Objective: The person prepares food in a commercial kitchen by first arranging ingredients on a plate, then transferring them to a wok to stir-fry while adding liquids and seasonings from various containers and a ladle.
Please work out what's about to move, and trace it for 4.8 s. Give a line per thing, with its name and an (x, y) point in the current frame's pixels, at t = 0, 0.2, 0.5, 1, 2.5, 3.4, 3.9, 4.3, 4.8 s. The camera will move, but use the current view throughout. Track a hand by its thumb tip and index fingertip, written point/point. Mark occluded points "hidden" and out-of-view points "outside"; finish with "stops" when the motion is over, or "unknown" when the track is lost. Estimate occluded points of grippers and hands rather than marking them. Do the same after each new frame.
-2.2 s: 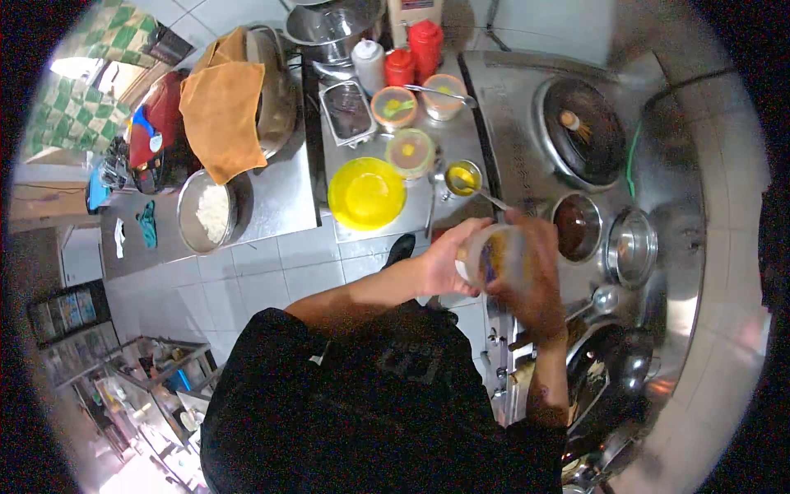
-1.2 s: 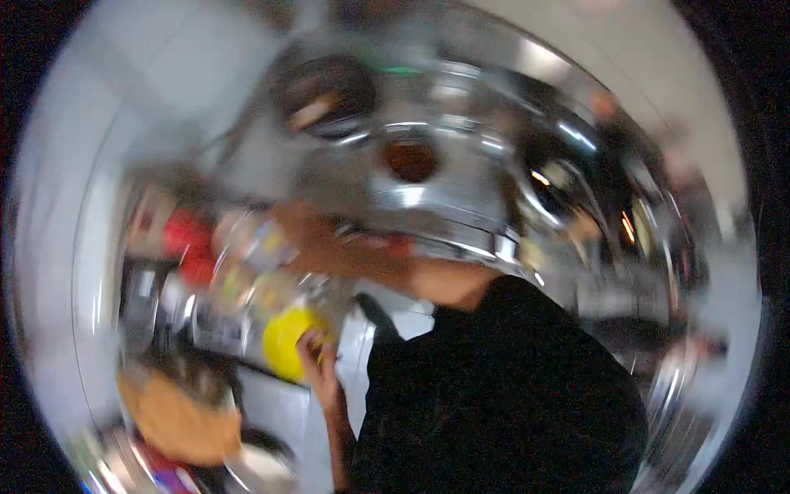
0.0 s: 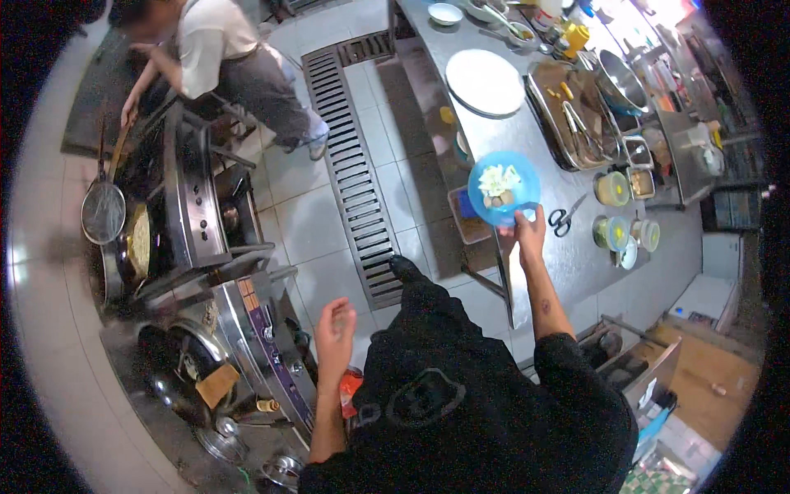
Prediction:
blue plastic plate: (504, 189) (424, 201) (264, 274) (162, 377) (532, 189) hidden hidden hidden hidden
chopped onion and meatball pieces: (499, 185) (419, 201) (273, 272) (178, 357) (193, 387) (193, 387) (188, 394) (180, 384) (177, 396)
long metal wok spatula: hidden hidden (169, 386) hidden hidden (168, 380) (181, 397) (165, 382) (176, 393)
left hand: (353, 313)/(345, 300) (365, 285)/(338, 257) (279, 304)/(251, 280) (176, 372)/(166, 370) (279, 337)/(273, 328) (283, 429)/(282, 429) (270, 402)/(272, 403) (327, 388)/(331, 388) (376, 384)/(380, 383)
right hand: (517, 211)/(521, 204) (457, 215)/(457, 197) (288, 278)/(279, 252) (164, 370)/(153, 362) (537, 211)/(527, 211) (176, 346)/(168, 349) (186, 361)/(179, 367) (170, 347)/(167, 351) (178, 360)/(175, 359)

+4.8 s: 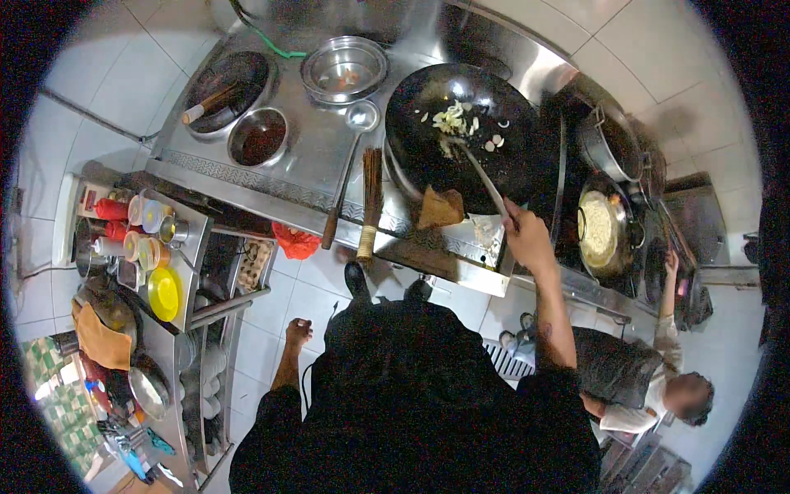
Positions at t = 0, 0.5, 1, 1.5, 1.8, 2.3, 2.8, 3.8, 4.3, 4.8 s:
long metal wok spatula: (484, 179) (494, 171) (526, 192) (475, 149) (523, 170) (520, 186) (465, 136) (521, 120) (515, 174) (514, 174)
left hand: (308, 320)/(307, 323) (294, 303)/(301, 306) (305, 314)/(304, 315) (310, 313)/(307, 314) (307, 314)/(307, 316) (309, 311)/(310, 315) (309, 318)/(309, 318) (314, 322)/(314, 323) (313, 327)/(313, 327) (309, 315)/(307, 317)
right hand: (505, 215)/(506, 199) (521, 209)/(521, 192) (560, 216)/(553, 201) (495, 189)/(495, 172) (565, 203)/(557, 185) (560, 213)/(553, 198) (492, 186)/(494, 166) (544, 147)/(540, 138) (555, 197)/(549, 185) (552, 205)/(546, 189)

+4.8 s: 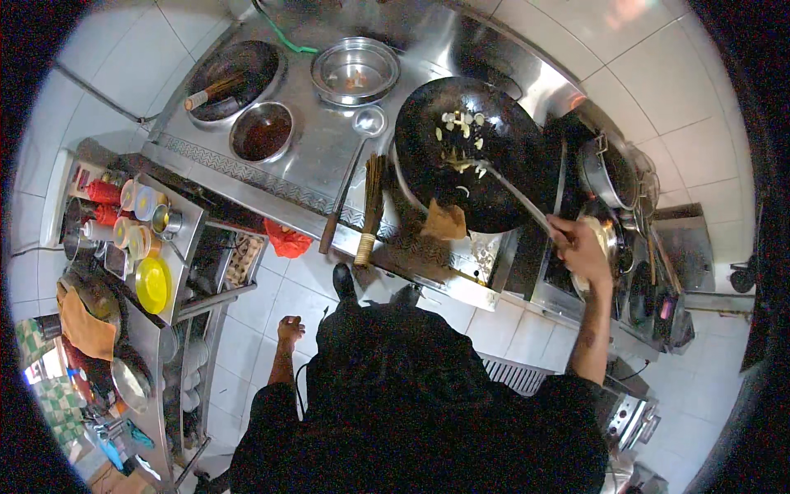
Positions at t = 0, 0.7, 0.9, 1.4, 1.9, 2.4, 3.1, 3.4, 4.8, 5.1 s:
chopped onion and meatball pieces: (462, 132) (471, 152) (468, 154) (462, 146) (480, 152) (480, 147) (470, 145) (463, 143) (445, 142) (445, 147)
long metal wok spatula: (518, 196) (518, 190) (518, 209) (503, 184) (526, 210) (536, 185) (516, 190) (522, 183) (504, 182) (503, 184)
left hand: (299, 316)/(296, 318) (295, 322)/(296, 325) (293, 323)/(296, 327) (288, 317)/(292, 321) (274, 355)/(277, 361) (298, 389)/(294, 389) (299, 392)/(298, 395) (301, 394)/(300, 398) (302, 391)/(301, 396) (304, 389)/(299, 381)
right hand: (552, 229)/(548, 214) (546, 223)/(545, 209) (554, 243)/(551, 231) (526, 226)/(527, 211) (544, 254)/(545, 242) (544, 233)/(540, 224) (535, 233)/(527, 228) (539, 229)/(531, 223) (523, 237)/(517, 230) (508, 242)/(513, 222)

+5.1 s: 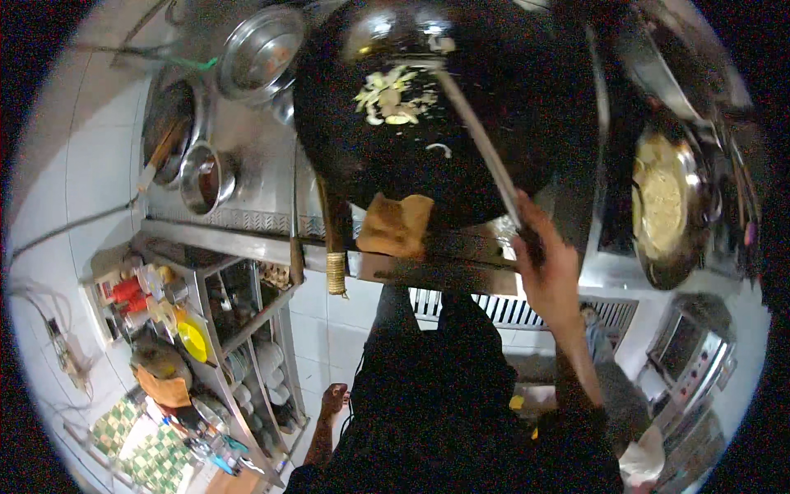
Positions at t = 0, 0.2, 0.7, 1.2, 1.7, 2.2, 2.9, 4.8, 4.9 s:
long metal wok spatula: (484, 148) (467, 171) (485, 186) stops
left hand: (350, 390)/(345, 383) (330, 342)/(332, 341) (368, 218)/(368, 218) (429, 300)/(425, 297) (527, 370)/(523, 365) (574, 456)/(574, 452) (590, 456)/(591, 456) stops
right hand: (521, 240)/(525, 202) (477, 231)/(479, 198) (477, 371)/(497, 364) (443, 425)/(446, 423) (540, 480)/(541, 477) (572, 473)/(574, 472) (577, 463)/(579, 463) stops

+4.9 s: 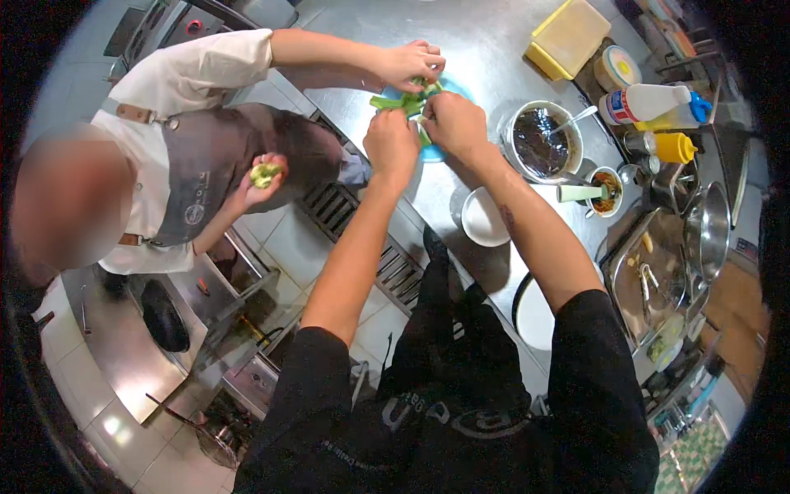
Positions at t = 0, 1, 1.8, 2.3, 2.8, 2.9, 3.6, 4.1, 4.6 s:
chopped onion and meatball pieces: (375, 492) (375, 492) (375, 492) (375, 492) (375, 492) (375, 492) (375, 492) outside outside
handful of meatball slices: hidden (403, 143) (392, 153) (385, 160) hidden hidden hidden outside outside
left hand: (413, 126)/(406, 120) (395, 127)/(412, 129) (409, 123)/(402, 111) (376, 139)/(396, 136) (385, 372)/(398, 387) (388, 403)/(403, 414) outside outside (449, 482)/(451, 478)
right hand: (431, 120)/(432, 115) (422, 121)/(412, 119) (421, 107)/(426, 102) (438, 121)/(431, 116) (430, 388)/(433, 386) (438, 407)/(447, 403) (395, 474)/(399, 472) (374, 493)/(358, 491) outside

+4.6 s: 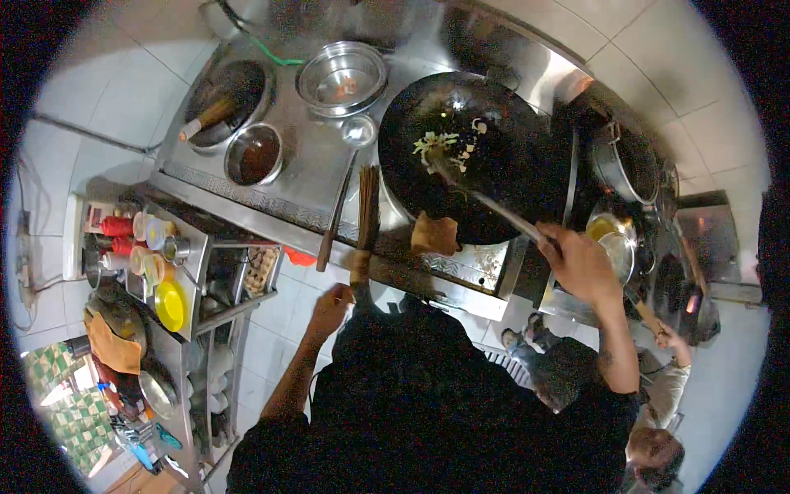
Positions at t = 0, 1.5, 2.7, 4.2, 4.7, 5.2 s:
chopped onion and meatball pieces: (442, 148) (434, 145) (442, 142) (434, 129) (452, 149) (439, 130)
long metal wok spatula: (494, 206) (486, 199) (522, 224) (464, 195) (525, 225) (459, 192)
handful of meatball slices: (464, 157) (473, 159) (481, 159) (457, 145) (452, 172) hidden
left hand: (352, 297)/(351, 297) (436, 307)/(451, 316) (375, 306)/(380, 303) (381, 310)/(378, 308) (338, 298)/(331, 297) (337, 243)/(322, 229)
right hand: (541, 244)/(539, 227) (535, 239)/(529, 217) (569, 227)/(565, 213) (510, 229)/(506, 207) (565, 226)/(564, 216) (499, 227)/(495, 211)

